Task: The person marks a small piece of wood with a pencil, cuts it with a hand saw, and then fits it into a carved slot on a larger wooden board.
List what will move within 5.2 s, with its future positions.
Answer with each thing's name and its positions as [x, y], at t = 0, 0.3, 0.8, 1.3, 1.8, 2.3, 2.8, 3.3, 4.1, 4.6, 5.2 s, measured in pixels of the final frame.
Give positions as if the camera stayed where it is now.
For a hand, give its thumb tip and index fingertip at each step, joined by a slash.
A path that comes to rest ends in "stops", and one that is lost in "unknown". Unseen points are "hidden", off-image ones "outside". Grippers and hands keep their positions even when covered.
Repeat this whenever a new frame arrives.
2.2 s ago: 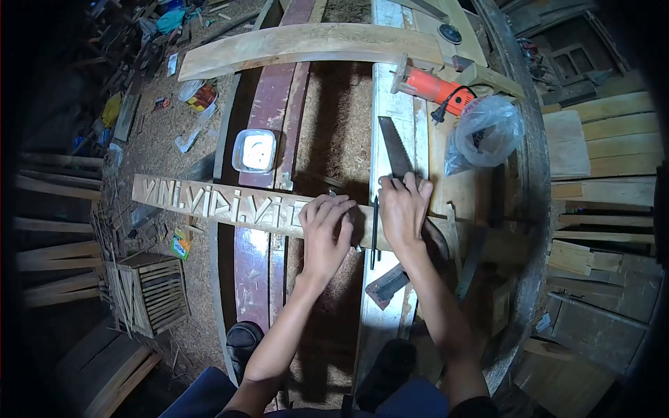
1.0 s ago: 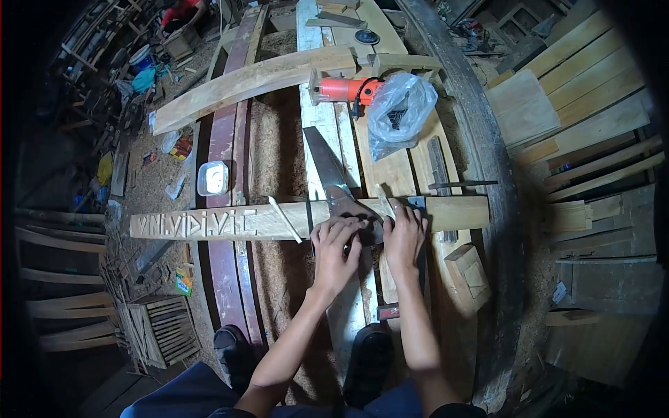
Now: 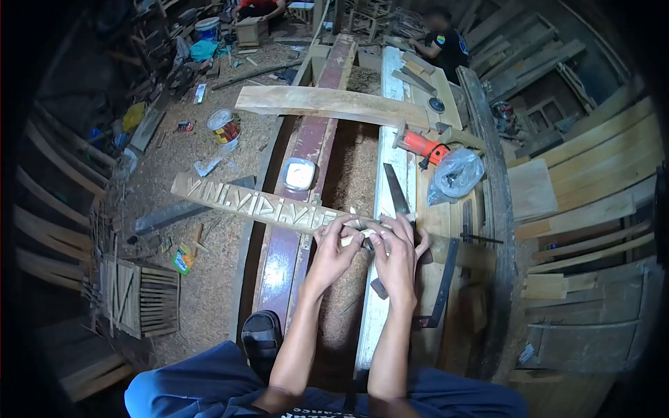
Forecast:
thin pale wooden strip: [355, 237] [334, 240] [343, 249] [332, 254] [348, 245] [336, 243] [337, 220] stops
left hand: [359, 235]/[357, 218] [323, 228]/[317, 216] [333, 236]/[329, 232] [319, 242]/[319, 241] [312, 238]/[307, 237] [320, 239]/[317, 233] [317, 236]/[313, 231] stops
right hand: [375, 234]/[374, 226] [339, 245]/[340, 240] [346, 253]/[347, 247] [328, 256]/[332, 247] [345, 247]/[351, 241] [335, 241]/[334, 233] [339, 222]/[332, 215] stops

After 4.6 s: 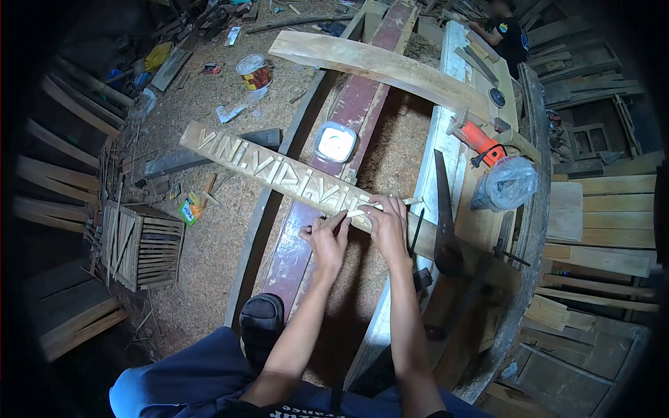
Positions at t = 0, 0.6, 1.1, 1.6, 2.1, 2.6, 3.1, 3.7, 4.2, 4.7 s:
black pencil: [417, 230] [417, 230] [420, 220] [417, 225] [385, 231] [379, 238] [375, 237] stops
right hand: [371, 214]/[363, 205] [372, 214]/[364, 203] [405, 225]/[416, 210] [414, 232]/[421, 221] [383, 224]/[389, 219] [358, 226]/[364, 218] [355, 221]/[359, 218] stops

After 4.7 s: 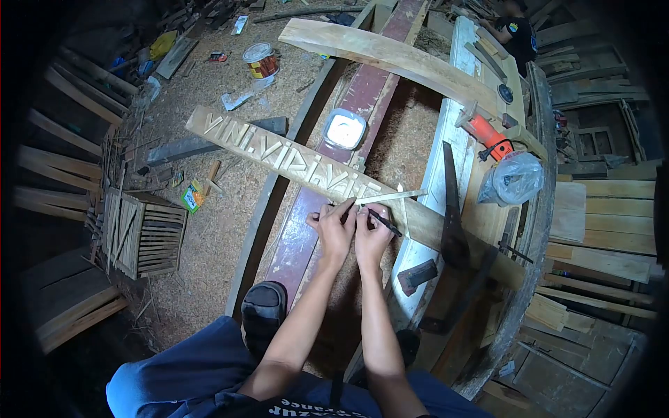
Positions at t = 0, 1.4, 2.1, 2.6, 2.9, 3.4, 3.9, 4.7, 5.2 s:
black pencil: [385, 223] [385, 218] [385, 219] [385, 218] [385, 218] [386, 218] [386, 218] [386, 218] [403, 228]
right hand: [363, 207]/[367, 204] [363, 206]/[367, 204] [363, 206]/[367, 203] [361, 209]/[365, 205] [363, 208]/[365, 205] [364, 205]/[367, 202] [366, 207]/[368, 203] [365, 206]/[368, 203] [387, 207]/[389, 203]

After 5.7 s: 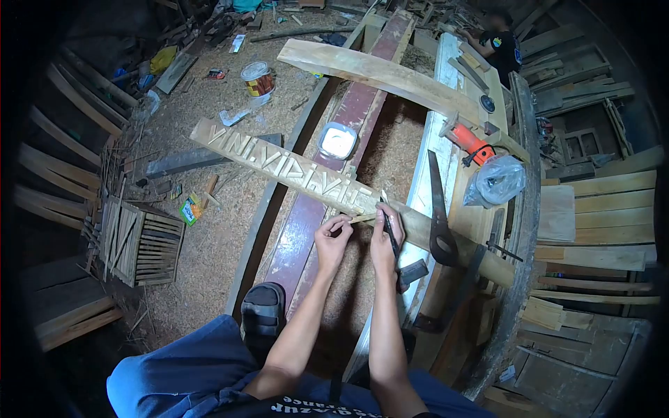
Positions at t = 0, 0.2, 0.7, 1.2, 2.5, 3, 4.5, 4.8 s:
thin pale wooden strip: [365, 217] [361, 217] [365, 209] [340, 230] [345, 213] stops
black pencil: [390, 232] [381, 234] [388, 238] [359, 246] [368, 245] [367, 244] [360, 229] [360, 229]
left hand: [350, 222]/[348, 213] [348, 217]/[347, 210] [353, 205]/[347, 189] [339, 218]/[342, 218] [338, 215]/[337, 215] [339, 215]/[337, 212] stops
right hand: [381, 210]/[380, 204] [374, 215]/[372, 205] [368, 214]/[372, 206] [340, 227]/[348, 218] [359, 222]/[362, 216] [358, 221]/[360, 215] [349, 212]/[353, 207] [350, 212]/[353, 207]

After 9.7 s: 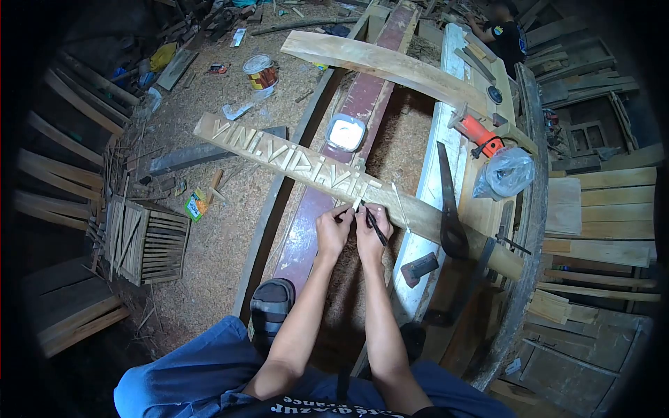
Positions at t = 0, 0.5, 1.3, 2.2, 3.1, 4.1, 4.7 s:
thin pale wooden strip: [356, 203] [351, 195] [608, 205] [566, 174] [583, 183] [590, 190] [594, 197]
black pencil: [375, 226] [410, 230] [630, 296] [634, 294] [629, 332] hidden [634, 332]
left hand: [349, 207]/[346, 202] [348, 200]/[348, 194] [616, 209]/[599, 184] [591, 176]/[570, 148] [598, 188]/[583, 151] [607, 194]/[592, 156] [612, 200]/[595, 161]
right hand: [362, 207]/[366, 205] [390, 204]/[394, 195] [627, 212]/[639, 196] [611, 185]/[627, 183] [616, 202]/[638, 204] [627, 205]/[647, 210] [631, 214]/[646, 212]

